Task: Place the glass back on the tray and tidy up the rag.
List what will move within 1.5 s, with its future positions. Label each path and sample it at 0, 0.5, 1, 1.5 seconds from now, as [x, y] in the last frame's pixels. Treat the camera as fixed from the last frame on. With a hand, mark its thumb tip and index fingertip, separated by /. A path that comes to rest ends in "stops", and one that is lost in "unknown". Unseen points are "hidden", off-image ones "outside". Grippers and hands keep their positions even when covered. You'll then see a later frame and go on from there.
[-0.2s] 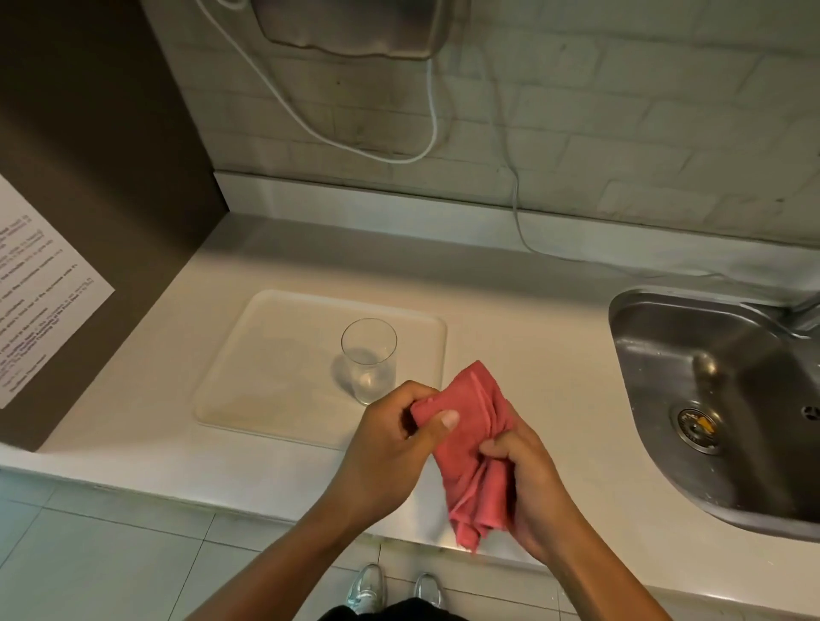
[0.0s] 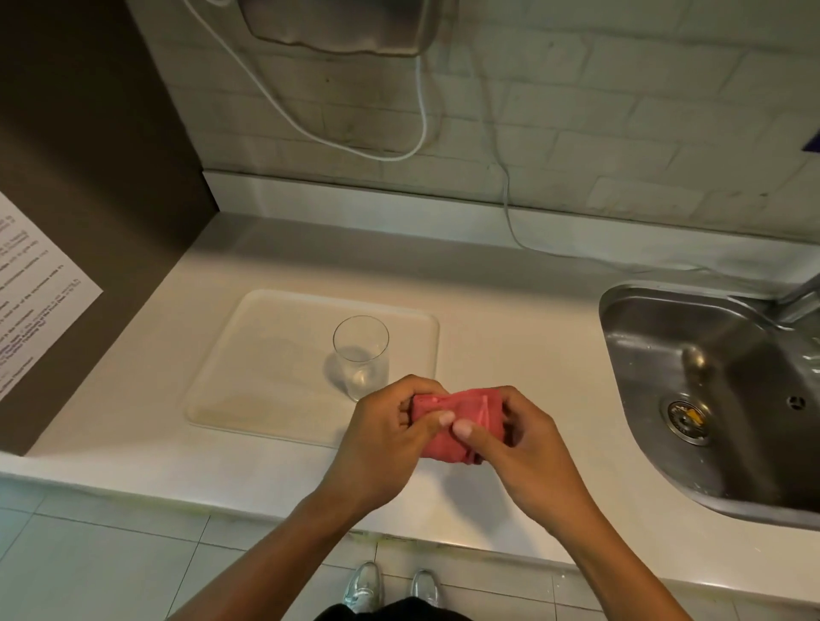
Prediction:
pink rag: [459, 423] [469, 505] [481, 336] [469, 381]
left hand: [447, 412]/[449, 404] [458, 497]/[459, 486] [466, 323]/[471, 324] [426, 454]/[436, 447]
right hand: [456, 422]/[464, 400] [487, 494]/[483, 485] [506, 320]/[500, 320] [485, 435]/[483, 432]

